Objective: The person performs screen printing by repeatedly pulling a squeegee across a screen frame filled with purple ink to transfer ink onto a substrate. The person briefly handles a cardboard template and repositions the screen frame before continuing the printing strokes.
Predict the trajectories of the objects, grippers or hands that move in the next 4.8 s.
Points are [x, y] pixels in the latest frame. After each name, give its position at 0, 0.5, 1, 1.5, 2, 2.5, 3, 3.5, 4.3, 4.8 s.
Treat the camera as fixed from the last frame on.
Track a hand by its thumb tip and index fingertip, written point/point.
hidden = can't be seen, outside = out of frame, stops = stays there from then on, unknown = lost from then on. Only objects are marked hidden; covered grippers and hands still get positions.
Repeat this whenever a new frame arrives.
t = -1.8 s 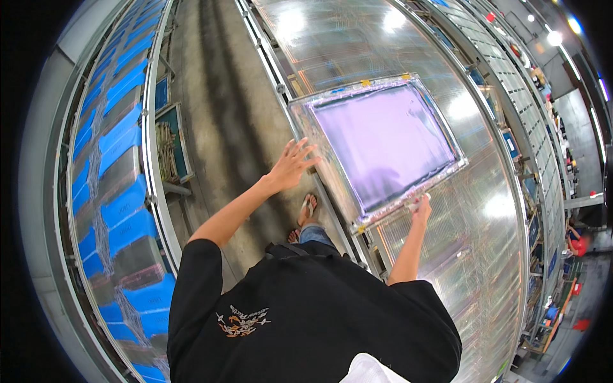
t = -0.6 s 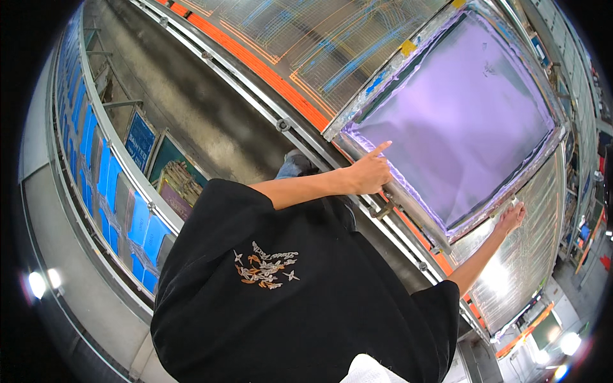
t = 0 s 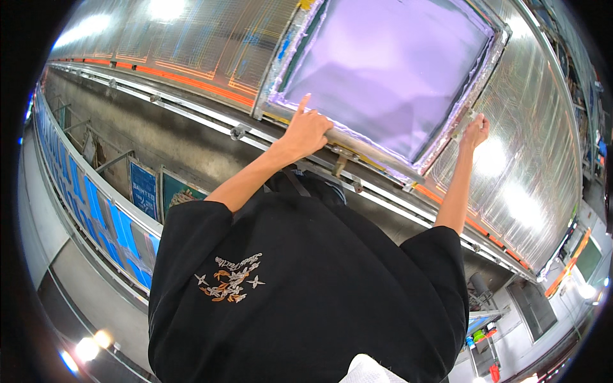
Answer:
screen printing frame with purple ink: [391, 67] [393, 80] [387, 75] [326, 41] [313, 39] [311, 36] [311, 36] [311, 36] [311, 36] [305, 30]
long wooden squeegee: [345, 142] [344, 146] [348, 148] [287, 110] [266, 98] [267, 98] [315, 3] outside [266, 107] [259, 107]
left hand: [322, 136]/[328, 129] [318, 140]/[327, 130] [318, 140]/[326, 131] [248, 100]/[258, 93] [237, 94]/[247, 82] [220, 87]/[224, 76] outside outside [215, 89]/[226, 82] [214, 93]/[224, 86]
right hand: [482, 113]/[479, 115] [488, 133]/[483, 136] [484, 124]/[478, 126] [431, 72]/[426, 76] [416, 66]/[413, 72] [317, 127]/[332, 111] [374, 36]/[374, 30] outside [322, 141]/[325, 128] [407, 54]/[405, 68]

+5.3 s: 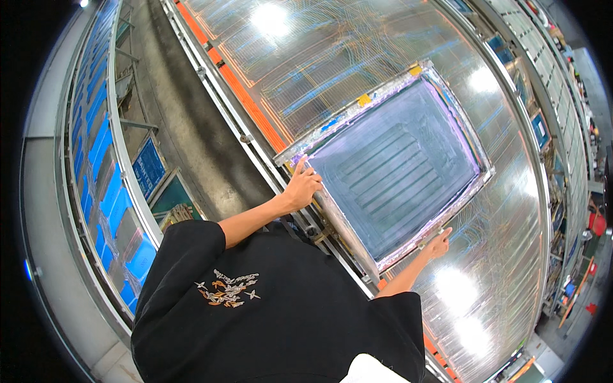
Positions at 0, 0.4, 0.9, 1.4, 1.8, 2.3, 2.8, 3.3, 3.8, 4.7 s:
screen printing frame with purple ink: [395, 170] [399, 166] [407, 169] [402, 157] [403, 157] [403, 157] [403, 157] [403, 157] [403, 157] [413, 153]
long wooden squeegee: [340, 223] [341, 220] [347, 232] [342, 214] [353, 207] [338, 208] [415, 154] [472, 111] [348, 195] [345, 216]
left hand: [307, 191]/[320, 190] [309, 188]/[322, 187] [306, 189]/[320, 187] [303, 160]/[316, 159] [316, 159]/[324, 150] [300, 157]/[309, 156] [376, 102]/[401, 104] [447, 69]/[454, 66] [304, 144]/[326, 141] [293, 159]/[311, 157]
right hand: [450, 230]/[441, 238] [453, 230]/[447, 234] [465, 234]/[458, 239] [460, 222]/[453, 225] [454, 216]/[468, 223] [364, 263]/[370, 251] [434, 214]/[443, 195] [488, 154]/[494, 149] [372, 249]/[383, 233] [474, 225]/[466, 230]

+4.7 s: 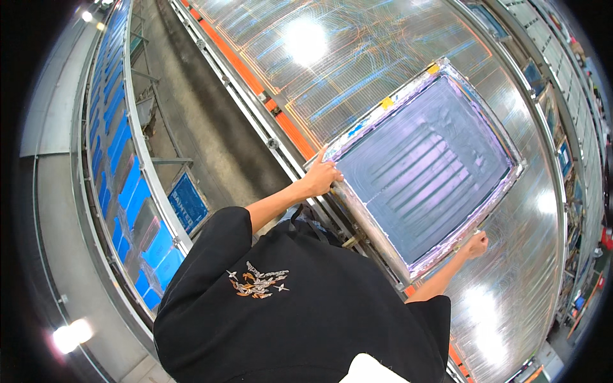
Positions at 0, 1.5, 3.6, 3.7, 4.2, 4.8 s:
screen printing frame with purple ink: [426, 172] [427, 164] [431, 163] [430, 154] [375, 76] [368, 77]
long wooden squeegee: [369, 228] [366, 201] [348, 212] [345, 205] [297, 125] [294, 104]
left hand: [325, 182]/[341, 180] [330, 155]/[354, 153] [311, 154]/[331, 155] [306, 147]/[324, 148] [259, 72]/[274, 73] [263, 68]/[274, 68]
right hand: [482, 232]/[476, 237] [383, 255]/[394, 238] [479, 231]/[463, 237] [481, 226]/[464, 231] [436, 143]/[420, 150] [318, 141]/[340, 134]

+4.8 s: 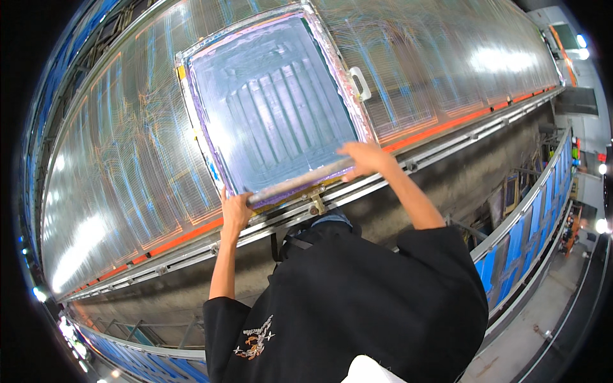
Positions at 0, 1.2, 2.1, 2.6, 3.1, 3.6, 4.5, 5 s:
screen printing frame with purple ink: [273, 110] [273, 110] [296, 134] [285, 128] [283, 118] [283, 118] [273, 110] [263, 102]
long wooden squeegee: [299, 183] [264, 97] hidden hidden [265, 23] [277, 127] [308, 182] [300, 189]
left hand: [248, 208]/[250, 197] [216, 127]/[220, 108] unknown
right hand: [343, 167]/[338, 146] [324, 84]/[308, 72] [367, 64]/[370, 79] [361, 71]/[365, 79] [290, 18]/[286, 5] [337, 113]/[323, 99] [351, 68]/[358, 74] [345, 56]/[352, 66]

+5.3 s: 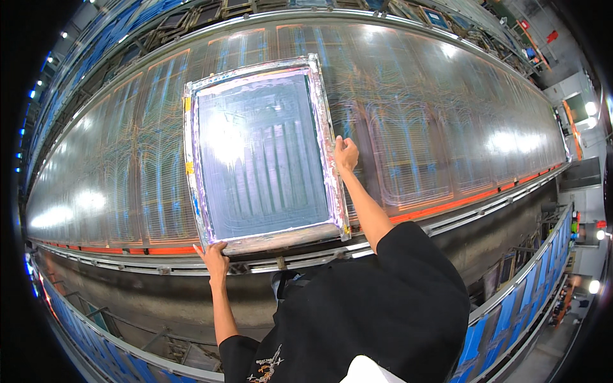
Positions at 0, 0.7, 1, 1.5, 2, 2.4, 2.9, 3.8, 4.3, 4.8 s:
screen printing frame with purple ink: [263, 158] [259, 168] [259, 168] [259, 168] [259, 168] [259, 168] [259, 168] [241, 168] [232, 168] [236, 165]
long wooden squeegee: [278, 240] [265, 234] [259, 243] [257, 212] [247, 88] [248, 154] [263, 243] [248, 248] [229, 258] [235, 252]
left hand: [220, 255]/[224, 245] [213, 244]/[216, 236] [209, 252]/[214, 239] [213, 231]/[214, 210] [208, 100]/[208, 94] [203, 166]/[210, 153] [216, 253]/[221, 242] [192, 258]/[197, 243] [184, 259]/[188, 246] [200, 255]/[202, 244]
right hand: [339, 136]/[342, 146] [304, 161]/[317, 141] [315, 244]/[305, 231] [310, 211]/[299, 196] [289, 83]/[289, 76] [301, 151]/[292, 140] [315, 245]/[311, 230] [316, 146]/[319, 158] [317, 152]/[327, 159] [320, 126]/[331, 138]

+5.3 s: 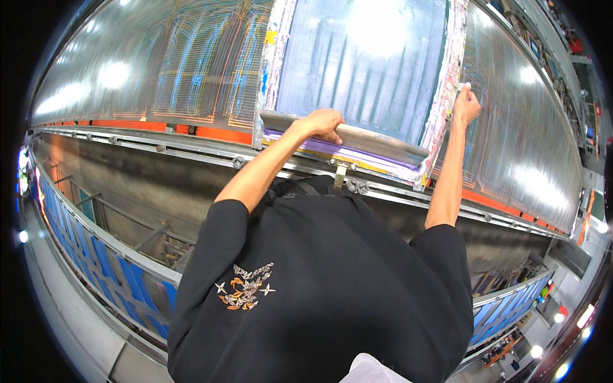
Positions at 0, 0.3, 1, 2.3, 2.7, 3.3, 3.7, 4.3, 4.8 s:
long wooden squeegee: [347, 136] [345, 122] [384, 2] [385, 6] [365, 70] [346, 136] [373, 50] [376, 39] [341, 166]
left hand: [339, 143]/[340, 132] [333, 128]/[331, 120] [371, 1]/outside [374, 7]/[377, 2] [340, 74]/[357, 60] [334, 140]/[336, 137] [357, 46]/[356, 44] [362, 38]/[372, 31] [323, 173]/[340, 156]
right hand: [467, 84]/[461, 95] [459, 89]/[454, 102] [456, 95]/[451, 108] [458, 93]/[453, 107] [460, 89]/[455, 102] [458, 89]/[455, 99] [454, 95]/[450, 108] [456, 96]/[451, 110] [459, 91]/[457, 99]

